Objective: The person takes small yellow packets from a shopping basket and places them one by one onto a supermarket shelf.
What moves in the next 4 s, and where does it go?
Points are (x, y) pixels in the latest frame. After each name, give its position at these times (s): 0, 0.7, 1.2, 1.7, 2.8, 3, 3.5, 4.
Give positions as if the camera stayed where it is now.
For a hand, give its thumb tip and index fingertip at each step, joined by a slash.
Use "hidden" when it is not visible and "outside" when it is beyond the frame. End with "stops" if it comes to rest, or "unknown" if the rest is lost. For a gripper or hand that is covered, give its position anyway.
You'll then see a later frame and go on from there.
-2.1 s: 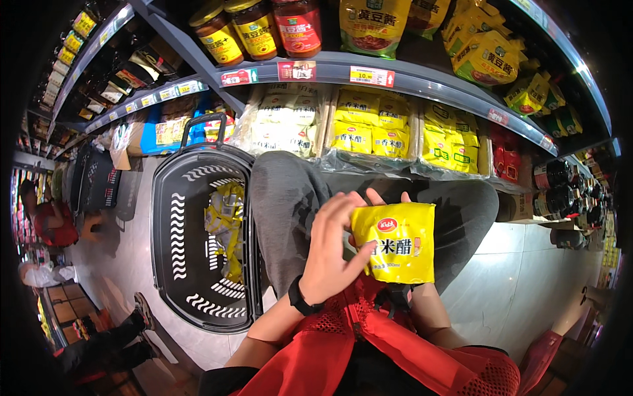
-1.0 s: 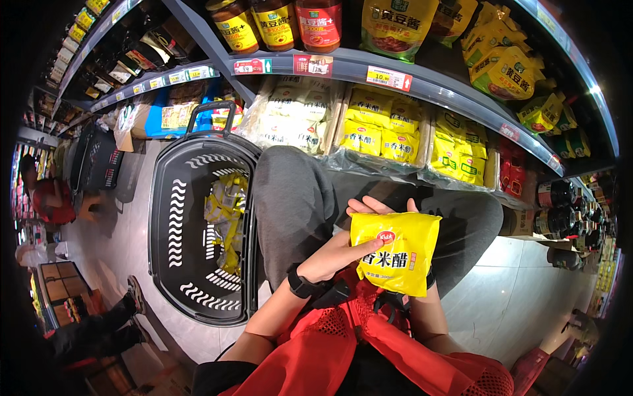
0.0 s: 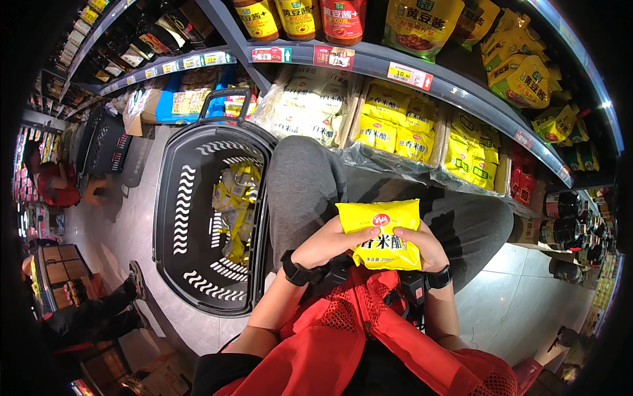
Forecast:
yellow rice vinegar packet: (383, 235) (387, 231) (390, 227) (391, 203) (416, 141) stops
left hand: (377, 233)/(384, 217) (377, 230)/(384, 219) (378, 226)/(384, 217) (379, 216)/(386, 213) (385, 208)/(386, 201) (384, 212)/(385, 207) (385, 210)/(384, 210) (382, 206)/(385, 211)
right hand: (397, 231)/(387, 213) (400, 232)/(396, 201) (404, 228)/(401, 194) (411, 201)/(401, 185) (393, 136)/(394, 136) (394, 137)/(402, 133) (366, 142)/(366, 128) (370, 143)/(371, 129)

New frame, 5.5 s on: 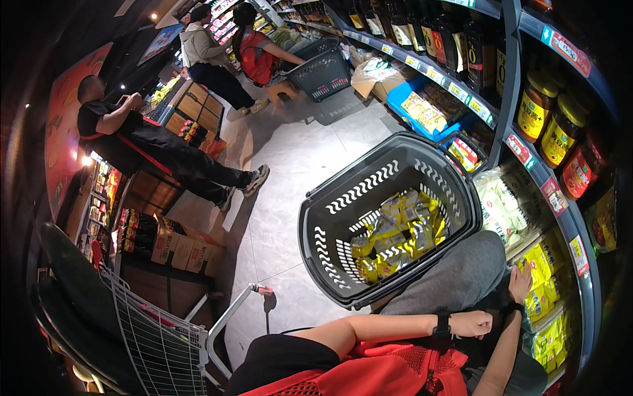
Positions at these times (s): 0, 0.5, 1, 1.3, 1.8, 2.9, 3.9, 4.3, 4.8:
yellow rice vinegar packet: hidden hidden hidden hidden hidden (373, 240) (416, 203) (497, 295) (530, 319)
right hand: (515, 270)/(518, 266) (513, 271)/(519, 265) (513, 271)/(520, 264) (514, 271)/(520, 266) (513, 271)/(517, 267) (514, 277)/(519, 271) (525, 265)/(532, 255) (503, 312)/(489, 289) (540, 326)/(538, 317)

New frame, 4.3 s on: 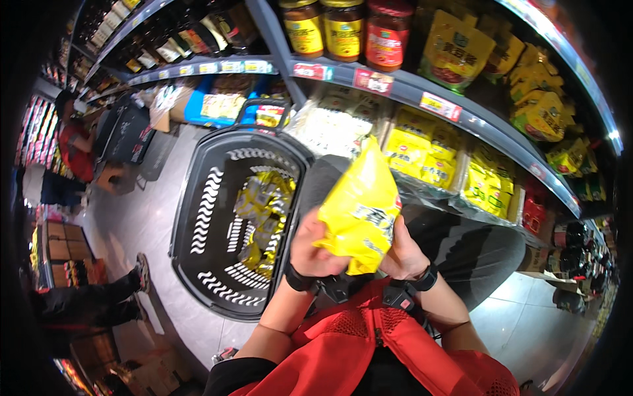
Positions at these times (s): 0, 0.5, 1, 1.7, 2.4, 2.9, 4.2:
yellow rice vinegar packet: (361, 211) (439, 190) (451, 154) (446, 151) (447, 154) (441, 149) (441, 149)
left hand: (315, 228)/(339, 210) (403, 229)/(409, 244) (416, 245)/(414, 246) (420, 247)/(415, 246) (420, 244)/(415, 244) (286, 195)/(291, 196) (269, 232)/(269, 231)
right hand: (394, 214)/(361, 207) (455, 187)/(446, 183) (461, 144)/(462, 137) (445, 121)/(453, 110) (440, 133)/(445, 117) (426, 166)/(428, 150) (391, 228)/(388, 223)

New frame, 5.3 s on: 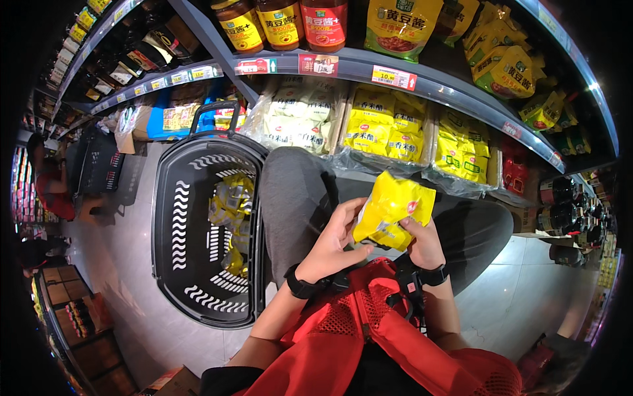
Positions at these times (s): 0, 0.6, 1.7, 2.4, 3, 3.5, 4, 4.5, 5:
yellow rice vinegar packet: (393, 213) (388, 199) (409, 123) (411, 131) (409, 125) stops
left hand: (371, 247)/(367, 204) (369, 216)/(376, 215) (385, 230)/(386, 231) (379, 227)/(382, 229) (248, 196)/(255, 193) (245, 251)/(242, 251) (258, 254)/(250, 255) (253, 261)/(238, 258) (244, 258)/(234, 261)
right hand: (401, 221)/(399, 198) (398, 198)/(395, 187) (406, 115)/(413, 103) (408, 126)/(409, 116) (368, 146)/(368, 129) (374, 171)/(363, 148) (378, 170)/(367, 148) (379, 165)/(379, 148) (372, 163)/(371, 145)

